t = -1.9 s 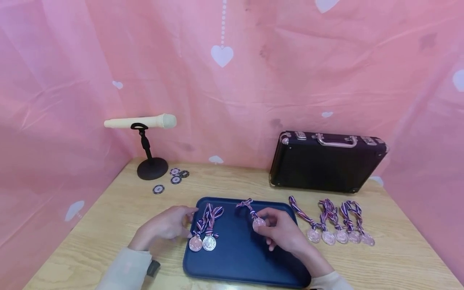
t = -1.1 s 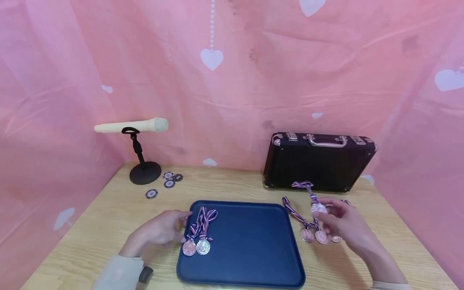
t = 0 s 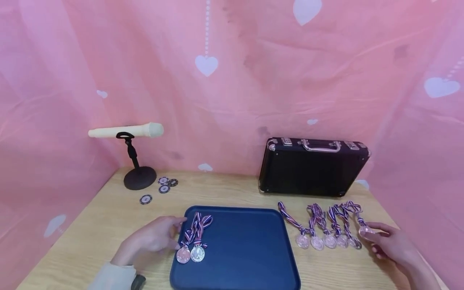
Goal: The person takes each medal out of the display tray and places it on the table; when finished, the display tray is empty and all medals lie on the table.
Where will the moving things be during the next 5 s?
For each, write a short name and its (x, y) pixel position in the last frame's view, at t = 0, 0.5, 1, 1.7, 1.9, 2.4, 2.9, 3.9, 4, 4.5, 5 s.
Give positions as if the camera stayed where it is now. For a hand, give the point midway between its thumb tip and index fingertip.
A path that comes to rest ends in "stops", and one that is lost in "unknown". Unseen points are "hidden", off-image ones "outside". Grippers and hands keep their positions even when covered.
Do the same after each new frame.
bronze medal with striped ribbon: (362, 223) (363, 230) (361, 232) stops
silver medal with striped ribbon: (198, 242) (198, 242) (198, 242) (198, 242) (198, 242) (198, 242) (200, 239) (214, 236) (215, 236) (217, 236) (225, 227)
right hand: (367, 230) (375, 238) (373, 241) (362, 221) (321, 213) (211, 249) (209, 252) (224, 245) (225, 245) (225, 248) (232, 236)

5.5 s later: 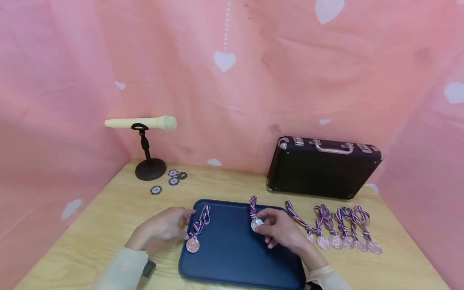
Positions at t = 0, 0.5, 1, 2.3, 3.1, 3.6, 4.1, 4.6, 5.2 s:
silver medal with striped ribbon: (254, 216) (300, 213) (351, 214) (381, 235) stops
right hand: (262, 224) (308, 221) (357, 222) (391, 245) (396, 245) (393, 246) (389, 233) (338, 209) (233, 227)

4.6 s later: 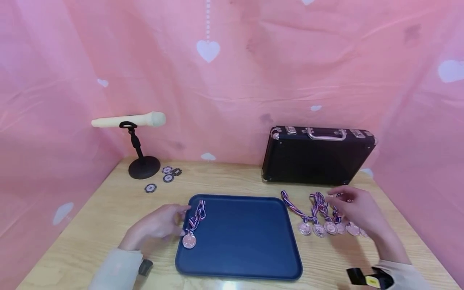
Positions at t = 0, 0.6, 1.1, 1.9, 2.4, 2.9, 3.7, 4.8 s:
bronze medal with striped ribbon: (191, 228) (191, 228) (192, 229) (205, 222) (220, 214) (244, 203) (301, 196) hidden
right hand: (332, 197) (228, 221) (197, 241) (214, 235) (227, 225) (252, 212) (309, 204) unknown

